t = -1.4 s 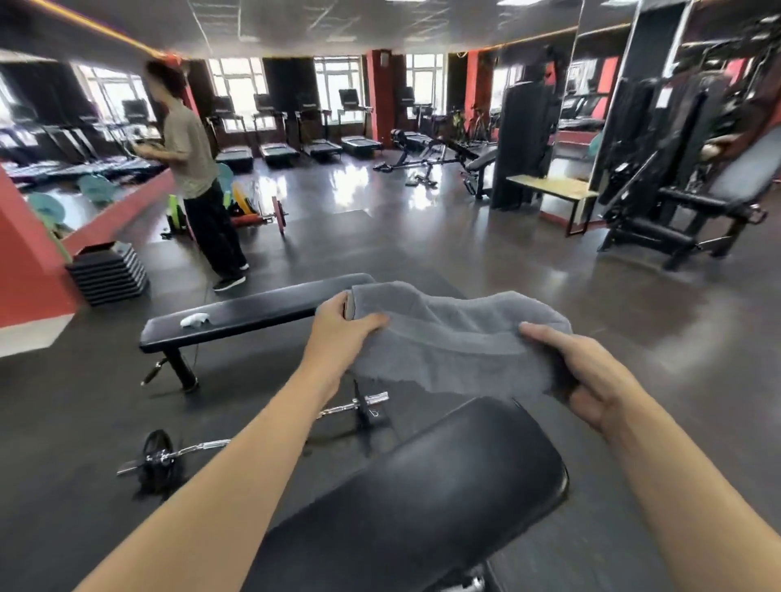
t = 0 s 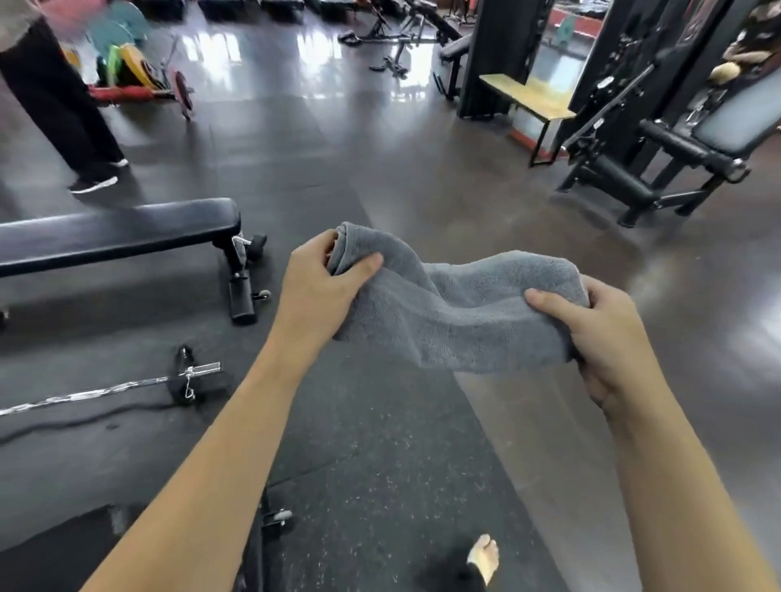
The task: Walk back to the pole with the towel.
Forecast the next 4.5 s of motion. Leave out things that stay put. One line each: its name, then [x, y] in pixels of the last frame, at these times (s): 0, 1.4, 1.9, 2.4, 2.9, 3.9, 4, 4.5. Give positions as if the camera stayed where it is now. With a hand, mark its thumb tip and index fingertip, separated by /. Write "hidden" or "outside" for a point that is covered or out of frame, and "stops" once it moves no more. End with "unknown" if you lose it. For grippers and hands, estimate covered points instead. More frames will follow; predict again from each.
folded gray towel: [454, 312] [349, 82] [307, 44] [267, 20] [244, 2] outside outside outside
left hand: [377, 257]/[366, 262] [317, 68]/[316, 72] [282, 33]/[283, 33] [244, 9]/[244, 11] outside outside outside outside
right hand: [527, 294]/[529, 284] [373, 80]/[372, 77] [326, 41]/[324, 40] [282, 18]/[281, 18] outside outside outside outside

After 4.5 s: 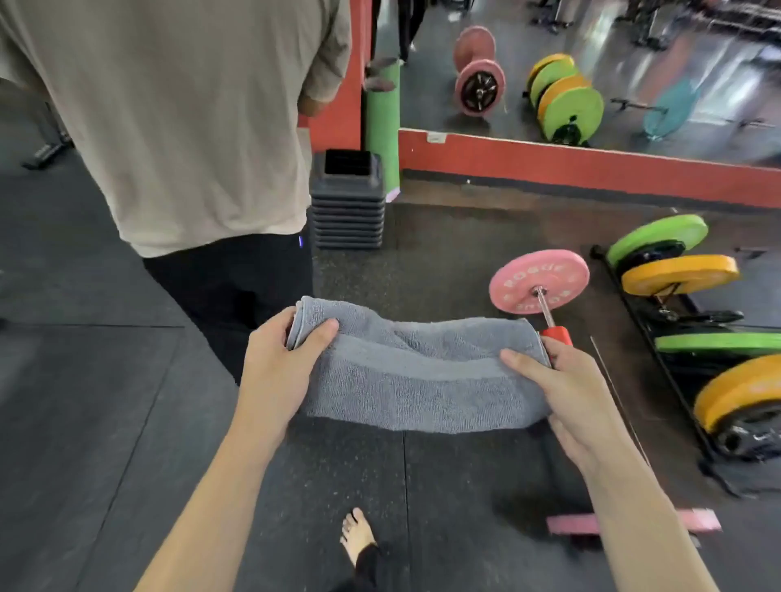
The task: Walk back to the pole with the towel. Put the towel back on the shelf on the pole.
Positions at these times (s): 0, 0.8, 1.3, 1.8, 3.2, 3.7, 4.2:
folded gray towel: [420, 371] [426, 204] [357, 138] [330, 49] outside outside outside
left hand: [331, 320]/[335, 325] [367, 170]/[368, 169] [311, 105]/[308, 118] [287, 17]/[287, 28] outside outside outside
right hand: [502, 353]/[500, 341] [480, 186]/[480, 184] [405, 129]/[402, 128] [371, 43]/[368, 40] outside outside outside

